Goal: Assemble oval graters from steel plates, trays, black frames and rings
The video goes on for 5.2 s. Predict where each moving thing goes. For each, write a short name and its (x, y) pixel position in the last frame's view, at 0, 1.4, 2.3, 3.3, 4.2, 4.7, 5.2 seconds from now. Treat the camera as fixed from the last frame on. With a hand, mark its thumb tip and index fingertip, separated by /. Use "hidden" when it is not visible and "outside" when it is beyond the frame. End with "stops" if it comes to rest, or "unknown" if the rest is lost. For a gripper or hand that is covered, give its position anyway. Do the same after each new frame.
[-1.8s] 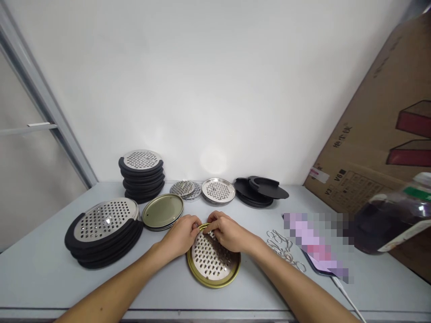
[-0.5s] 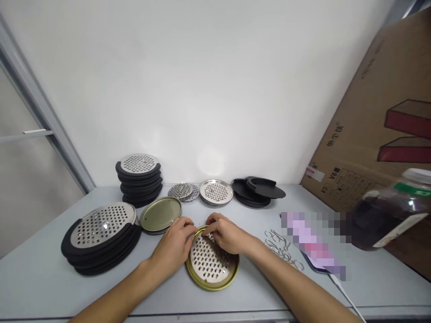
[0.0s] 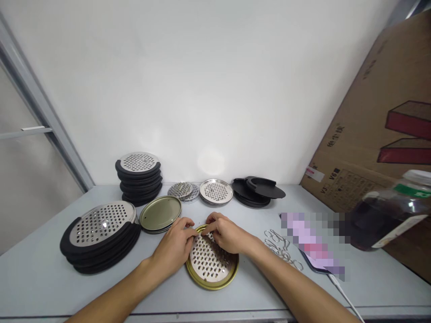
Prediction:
left hand: (191, 236)/(201, 236) (190, 233)/(197, 232) (195, 232)/(201, 230) (200, 220)/(204, 220) (208, 219)/(212, 213) (211, 221)/(213, 215) (212, 221)/(214, 215)
right hand: (217, 233)/(198, 235) (224, 230)/(222, 235) (221, 220)/(219, 223) (220, 201)/(215, 203) (221, 202)/(216, 203) (217, 201)/(216, 204) (225, 189)/(223, 191)

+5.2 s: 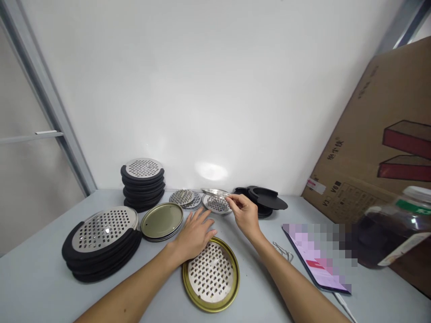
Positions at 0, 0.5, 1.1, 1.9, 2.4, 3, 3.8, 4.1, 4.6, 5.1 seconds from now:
rimmed perforated steel lid: (217, 193) (216, 207) (211, 231) (211, 262) (212, 269) (210, 271) (210, 270) (210, 269) (211, 263) (212, 263)
left hand: (215, 231)/(217, 224) (203, 234)/(200, 213) (199, 223)/(199, 224) (187, 287)/(199, 229) (187, 298)/(203, 239) (185, 296)/(201, 239) (184, 289)/(202, 240) (184, 288)/(201, 240) (187, 289)/(198, 233) (208, 283)/(216, 251)
right hand: (229, 198)/(226, 200) (243, 196)/(247, 208) (231, 216)/(235, 223) (244, 290)/(223, 234) (244, 299)/(222, 241) (242, 299)/(221, 241) (239, 295)/(218, 240) (240, 295)/(219, 240) (239, 284)/(221, 236) (239, 284)/(221, 236)

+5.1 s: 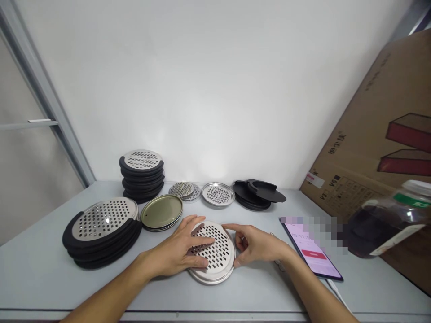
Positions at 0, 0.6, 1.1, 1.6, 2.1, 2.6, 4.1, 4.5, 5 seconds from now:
rimmed perforated steel lid: (211, 251) (212, 252) (211, 254) (211, 254) (211, 254) (211, 254) (244, 228) (234, 240) (226, 245)
black plastic frame: (266, 191) (267, 190) (267, 191) (258, 186) (213, 213) (201, 214) (208, 243) (204, 248) (199, 249)
left hand: (207, 270)/(216, 241) (209, 266)/(217, 241) (209, 260)/(216, 238) (208, 244)/(212, 229) (191, 207)/(192, 201) (183, 204)/(185, 198) (200, 229)/(198, 215) (194, 278)/(201, 218) (188, 279)/(198, 218)
right hand: (237, 271)/(220, 227) (260, 192)/(259, 203) (266, 193)/(264, 199) (266, 196)/(265, 203) (231, 223)/(232, 236) (229, 223)/(232, 226) (250, 209)/(249, 211) (242, 221)/(235, 212) (252, 271)/(229, 224)

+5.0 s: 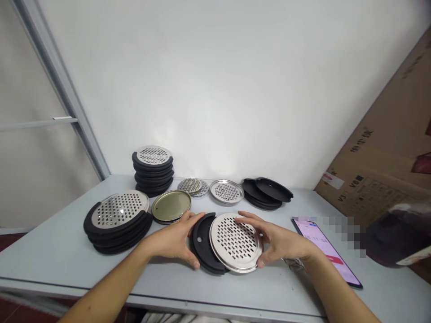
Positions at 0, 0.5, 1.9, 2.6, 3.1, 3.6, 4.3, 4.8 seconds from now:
rimmed perforated steel lid: (236, 241) (229, 241) (221, 241) stops
left hand: (197, 271)/(207, 213) (199, 276)/(213, 221) (199, 273)/(206, 241) (204, 226)/(203, 210) (205, 224)/(207, 221) (204, 225)/(206, 222) (204, 226)/(207, 224) (206, 220)/(206, 214)
right hand: (261, 268)/(238, 220) (253, 274)/(232, 221) (238, 275)/(224, 217) (236, 230)/(233, 217) (234, 235)/(231, 228) (234, 236)/(231, 231) (234, 236)/(231, 232) (234, 234)/(232, 226)

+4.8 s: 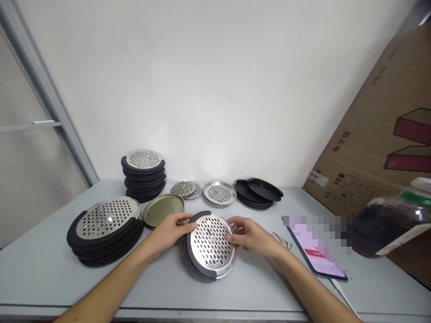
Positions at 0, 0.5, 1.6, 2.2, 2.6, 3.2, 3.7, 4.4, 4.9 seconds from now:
black plastic frame: (204, 248) (203, 241) (213, 259) stops
left hand: (198, 224)/(198, 218) (193, 233)/(202, 213) (206, 235)/(207, 230) (198, 222)/(198, 226) (199, 222)/(199, 228) (201, 224)/(200, 229) stops
right hand: (226, 237)/(224, 228) (227, 241)/(225, 234) (228, 226)/(221, 227) (227, 225)/(223, 224) (235, 224)/(230, 223) (263, 206)/(264, 217) (263, 207)/(266, 219) (252, 212)/(253, 222) (247, 224)/(243, 223)

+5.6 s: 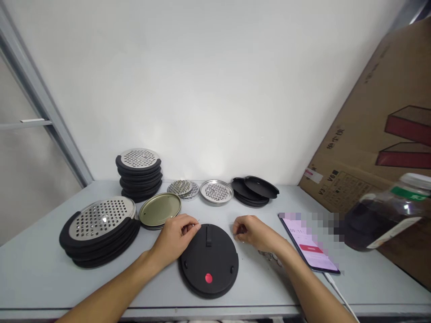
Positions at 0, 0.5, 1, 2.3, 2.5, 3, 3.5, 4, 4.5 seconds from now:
small metal hook ring: (237, 236) (247, 240) (244, 239) (246, 230) (243, 232) (232, 226) (219, 218) (210, 218) (211, 215)
left hand: (199, 225)/(199, 229) (199, 225)/(200, 229) (199, 226)/(200, 230) (209, 214)/(208, 222) (207, 212)/(208, 222) (211, 217)/(209, 226) (212, 219)/(212, 226) (209, 214)/(209, 223) (210, 214)/(212, 222)
right hand: (240, 237)/(235, 236) (254, 240)/(249, 238) (248, 243)/(246, 240) (252, 236)/(244, 230) (249, 235)/(245, 236) (242, 234)/(236, 230) (224, 213)/(226, 214) (214, 223)/(205, 217) (218, 218)/(209, 216)

